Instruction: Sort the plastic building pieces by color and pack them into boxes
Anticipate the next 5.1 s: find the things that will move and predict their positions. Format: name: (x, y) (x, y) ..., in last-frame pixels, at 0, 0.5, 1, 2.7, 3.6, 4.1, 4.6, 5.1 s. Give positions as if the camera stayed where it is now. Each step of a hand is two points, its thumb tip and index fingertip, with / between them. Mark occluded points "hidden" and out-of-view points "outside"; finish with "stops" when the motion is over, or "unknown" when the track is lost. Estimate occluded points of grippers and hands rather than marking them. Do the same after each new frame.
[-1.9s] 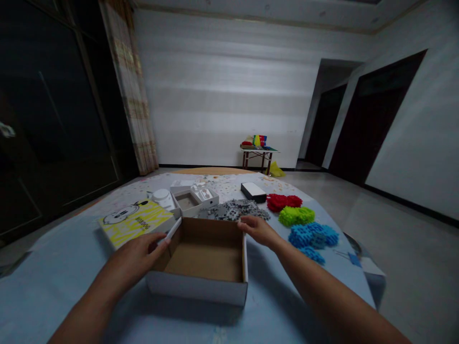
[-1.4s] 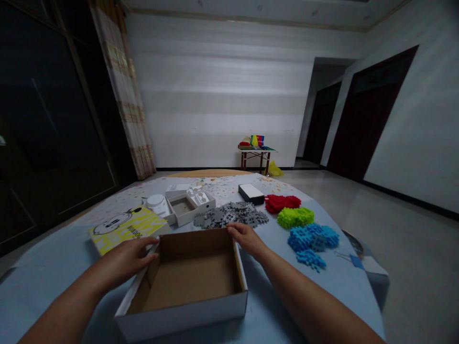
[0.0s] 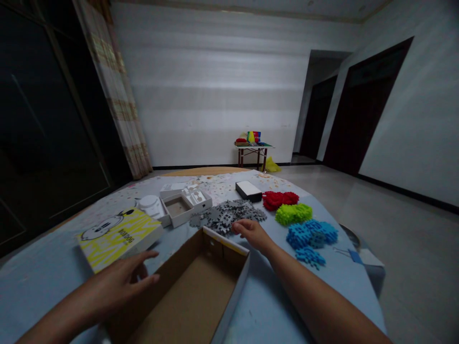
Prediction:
open white cardboard box: (185, 292) (169, 294) (167, 285) (158, 318) stops
pile of gray building pieces: (228, 215) (228, 215) (231, 218) (231, 245) (238, 252) (239, 264) stops
left hand: (158, 272)/(162, 253) (130, 288)/(142, 262) (151, 246)/(153, 238) (136, 258)/(148, 244) (143, 247)/(150, 239) (137, 246)/(146, 236) (133, 257)/(143, 243) (132, 259)/(144, 248)
right hand: (235, 225)/(232, 230) (238, 224)/(235, 228) (216, 219)/(213, 214) (220, 207)/(231, 202) (244, 210)/(247, 211) (233, 246)/(236, 220) (233, 256)/(232, 229) (240, 249)/(229, 231)

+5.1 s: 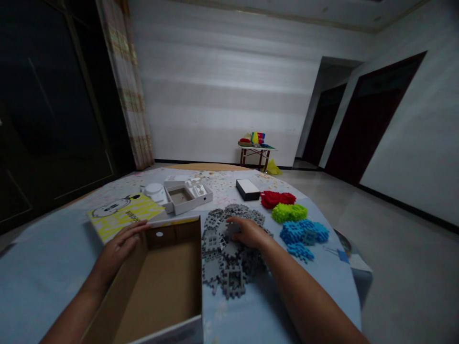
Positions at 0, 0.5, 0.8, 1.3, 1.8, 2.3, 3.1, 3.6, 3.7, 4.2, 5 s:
gray hexagonal building piece: (234, 229) (191, 234) (165, 264) stops
small bunch of gray building pieces: hidden hidden hidden (232, 260) (232, 253) (232, 246) (191, 252) (177, 283) stops
pair of flat gray building pieces: hidden hidden hidden hidden hidden hidden hidden hidden hidden (231, 231) (218, 220)
left hand: (138, 236)/(148, 228) (139, 236)/(149, 229) (139, 236)/(150, 229) (138, 237)/(149, 229) (143, 236)/(152, 229) (148, 238)/(154, 233) (146, 247)/(154, 237) (150, 239)/(160, 232) (152, 237)/(161, 231) (156, 234)/(160, 223) (150, 239)/(155, 222)
right hand: (235, 238)/(227, 221) (201, 243)/(193, 211) (218, 238)/(211, 223) (237, 276)/(223, 252) (232, 262)/(221, 247) (234, 249)/(226, 243) (196, 247)/(190, 231) (240, 228)/(237, 219) (235, 232)/(233, 219) (232, 235)/(228, 224) (220, 225)/(219, 207)

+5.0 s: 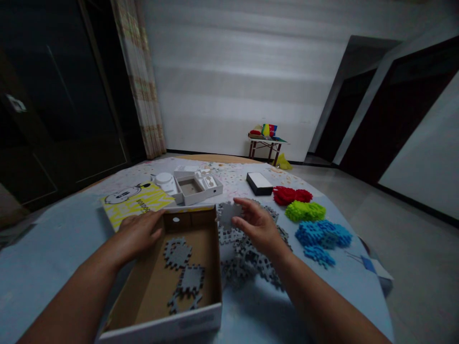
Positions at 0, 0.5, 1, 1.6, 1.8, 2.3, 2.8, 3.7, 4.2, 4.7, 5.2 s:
pile of gray building pieces: (251, 247) (251, 247) (251, 247) (251, 247) (251, 247) (251, 247) (249, 240) (245, 230) stops
pair of flat gray building pieces: (230, 215) (158, 300) (158, 300) (158, 300) (158, 300) hidden hidden hidden hidden hidden hidden
few flat gray building pieces: hidden hidden (228, 244) (239, 221) (229, 215) (158, 276) stops
bunch of gray frame pieces: hidden hidden hidden hidden hidden hidden hidden hidden hidden (240, 226) (231, 207)
right hand: (234, 221)/(232, 202) (227, 236)/(223, 219) (227, 262)/(221, 232) (238, 226)/(233, 211) (228, 216)/(228, 200) (251, 242)/(248, 221) (253, 278)/(257, 231) (223, 282)/(219, 234) (239, 232)/(244, 213) (241, 234)/(237, 221) (242, 207)/(240, 200)

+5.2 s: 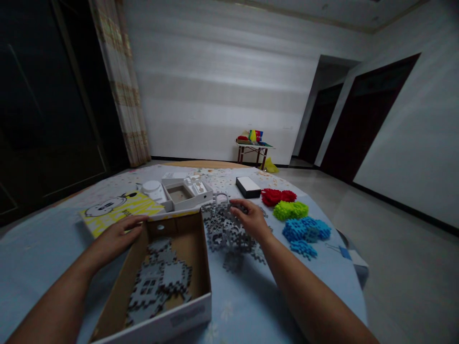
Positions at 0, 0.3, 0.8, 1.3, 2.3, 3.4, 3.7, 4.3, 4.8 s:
bunch of gray frame pieces: (222, 211) (183, 220) (181, 275) (181, 275) (181, 275) hidden hidden hidden hidden
handful of gray building pieces: hidden hidden hidden (244, 233) (242, 229) (175, 274) (175, 274) hidden hidden
handful of gray building pieces: hidden hidden hidden hidden hidden hidden hidden (220, 242) (230, 239)
right hand: (232, 210)/(230, 203) (198, 220)/(193, 209) (240, 224)/(240, 213) (241, 245)/(237, 225) (240, 233)/(236, 226) (200, 250)/(195, 239) (228, 226)/(225, 220) (219, 256)/(213, 232) (227, 256)/(224, 231)

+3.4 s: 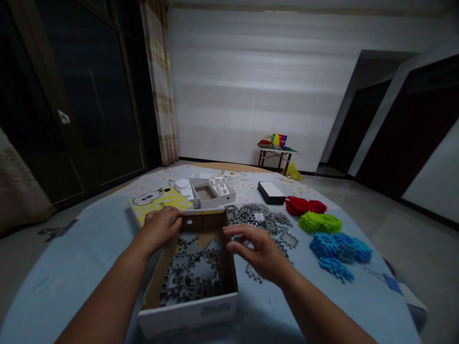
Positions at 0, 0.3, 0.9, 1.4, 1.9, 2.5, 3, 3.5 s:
handful of gray building pieces: hidden hidden (240, 243) (250, 242) (249, 238) (247, 215) (199, 270) (199, 270)
right hand: (229, 246)/(225, 235) (252, 228)/(249, 221) (242, 257)/(236, 232) (249, 258)/(247, 233) (246, 256)/(244, 231) (245, 221)/(252, 204) (248, 236)/(244, 220) (261, 281)/(253, 252)

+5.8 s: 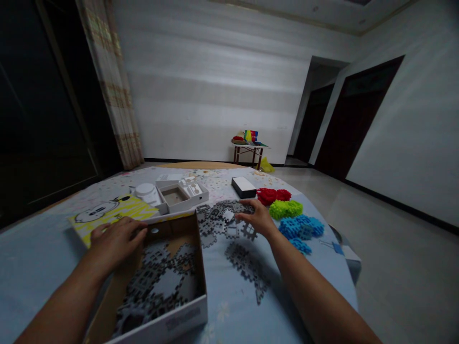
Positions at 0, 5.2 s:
right hand: (236, 216)/(240, 202) (221, 206)/(228, 198)

